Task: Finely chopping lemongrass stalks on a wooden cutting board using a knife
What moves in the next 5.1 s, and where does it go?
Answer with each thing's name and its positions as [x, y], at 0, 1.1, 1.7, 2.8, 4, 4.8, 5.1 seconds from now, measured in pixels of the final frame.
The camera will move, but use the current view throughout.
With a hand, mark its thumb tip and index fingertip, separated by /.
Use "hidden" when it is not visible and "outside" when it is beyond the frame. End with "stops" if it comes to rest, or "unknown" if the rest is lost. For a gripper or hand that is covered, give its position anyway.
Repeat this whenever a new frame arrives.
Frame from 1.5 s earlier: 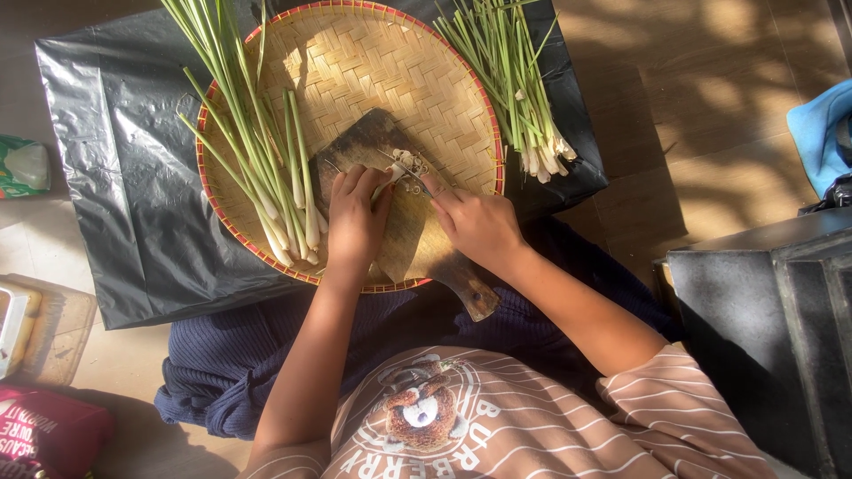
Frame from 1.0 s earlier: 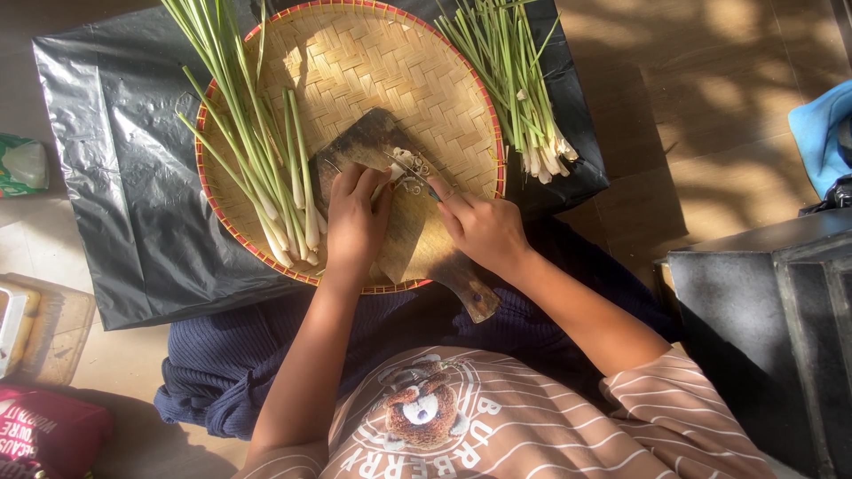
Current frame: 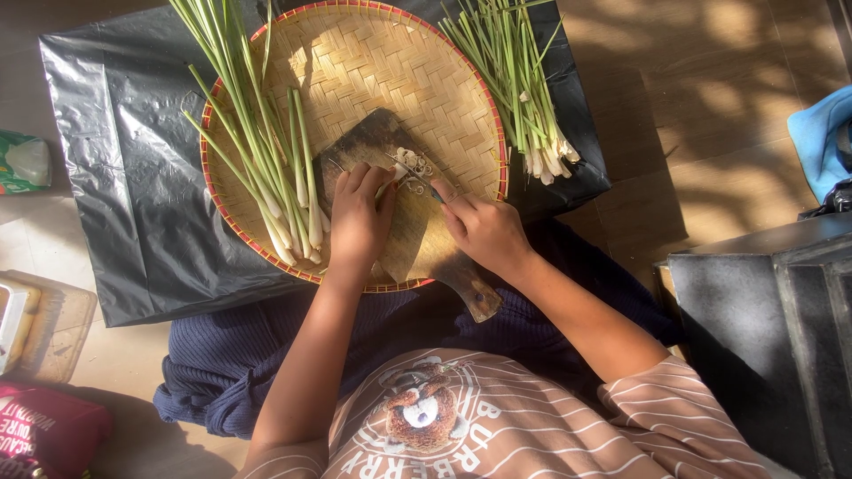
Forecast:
right hand: [442, 206]/[442, 196] [445, 204]/[443, 196] [442, 205]/[439, 192] [447, 206]/[436, 183] [448, 213]/[437, 186] [449, 201]/[436, 177] [446, 203]/[431, 176]

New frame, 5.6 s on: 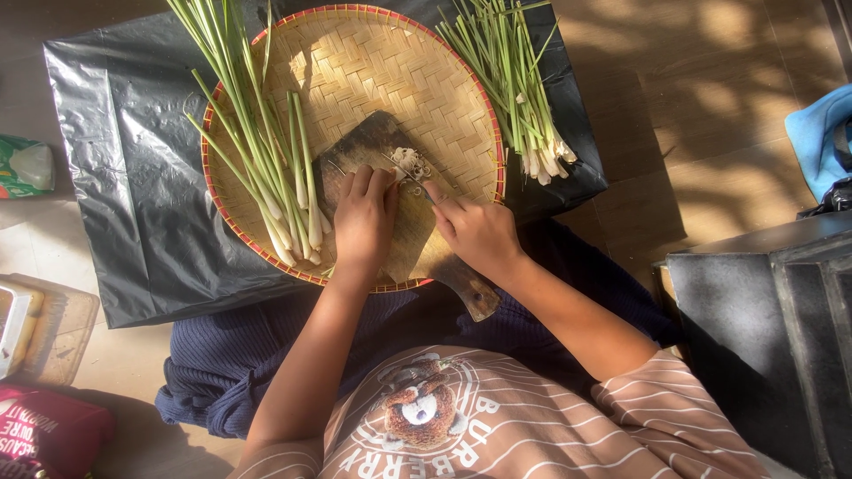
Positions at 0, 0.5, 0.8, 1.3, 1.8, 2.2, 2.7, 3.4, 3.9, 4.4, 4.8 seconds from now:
small kitchen knife: [415, 180] [415, 182] [427, 189] [433, 194] [426, 188] [422, 186] [420, 186] [401, 167] [426, 189] stops
right hand: [440, 209]/[426, 183] [436, 203]/[431, 190] [451, 214]/[438, 190] [458, 219]/[450, 201] [446, 208]/[432, 186] [441, 204]/[425, 180] [443, 207]/[426, 181] [420, 191]/[408, 166] [447, 212]/[440, 190] [444, 205]/[433, 179] [447, 206]/[434, 178]

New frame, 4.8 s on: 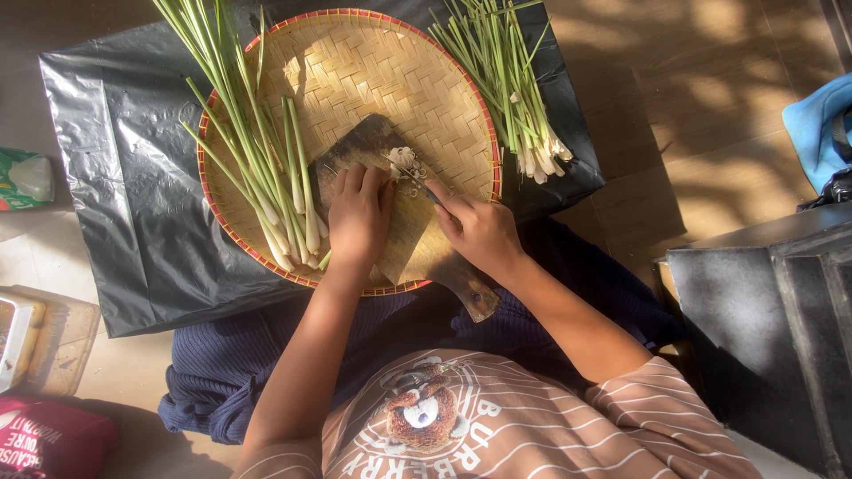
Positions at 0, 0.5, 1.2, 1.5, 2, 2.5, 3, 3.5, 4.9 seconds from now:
small kitchen knife: [421, 188] [418, 187] [419, 188] [420, 188] [406, 176] [431, 197] [420, 190] stops
right hand: [442, 207]/[427, 180] [441, 209]/[424, 183] [442, 210]/[426, 184] [442, 211]/[428, 183] [428, 200]/[415, 177] [452, 217]/[439, 196] [440, 210]/[427, 187] stops

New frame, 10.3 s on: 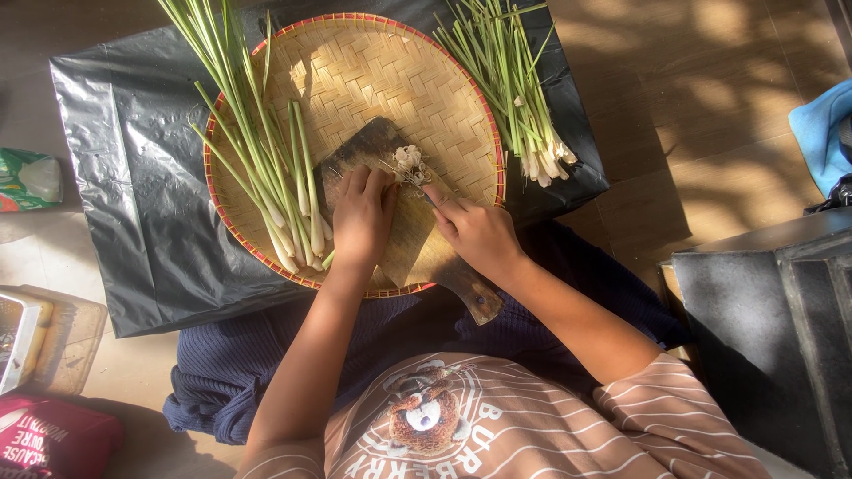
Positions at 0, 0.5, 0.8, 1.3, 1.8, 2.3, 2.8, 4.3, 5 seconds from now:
right hand: [441, 211]/[426, 186] [439, 212]/[427, 188] [443, 218]/[443, 206] [445, 209]/[432, 183] [447, 210]/[436, 185] [448, 206]/[434, 182] [445, 211]/[430, 189] stops

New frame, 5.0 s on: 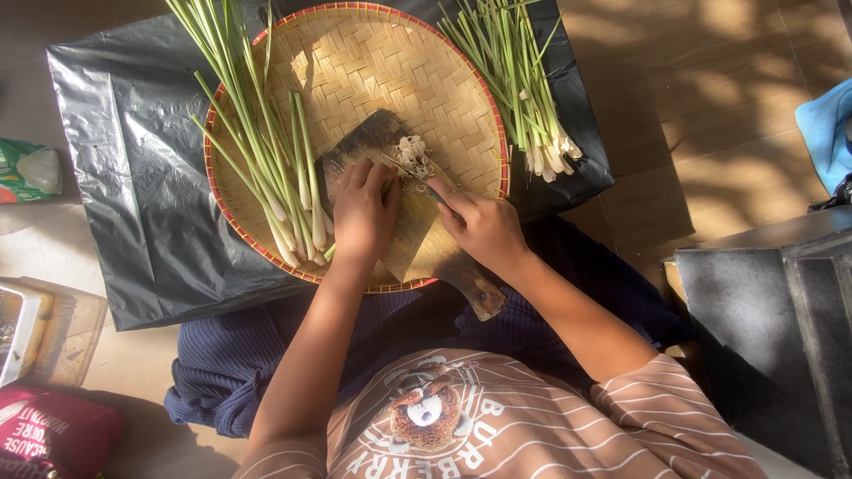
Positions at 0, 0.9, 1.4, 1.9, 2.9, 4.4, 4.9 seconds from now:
right hand: [444, 205]/[429, 180] [446, 206]/[429, 180] [432, 194]/[421, 175] [449, 210]/[442, 192] [445, 207]/[429, 182] [446, 206]/[439, 190] [446, 207]/[432, 180]

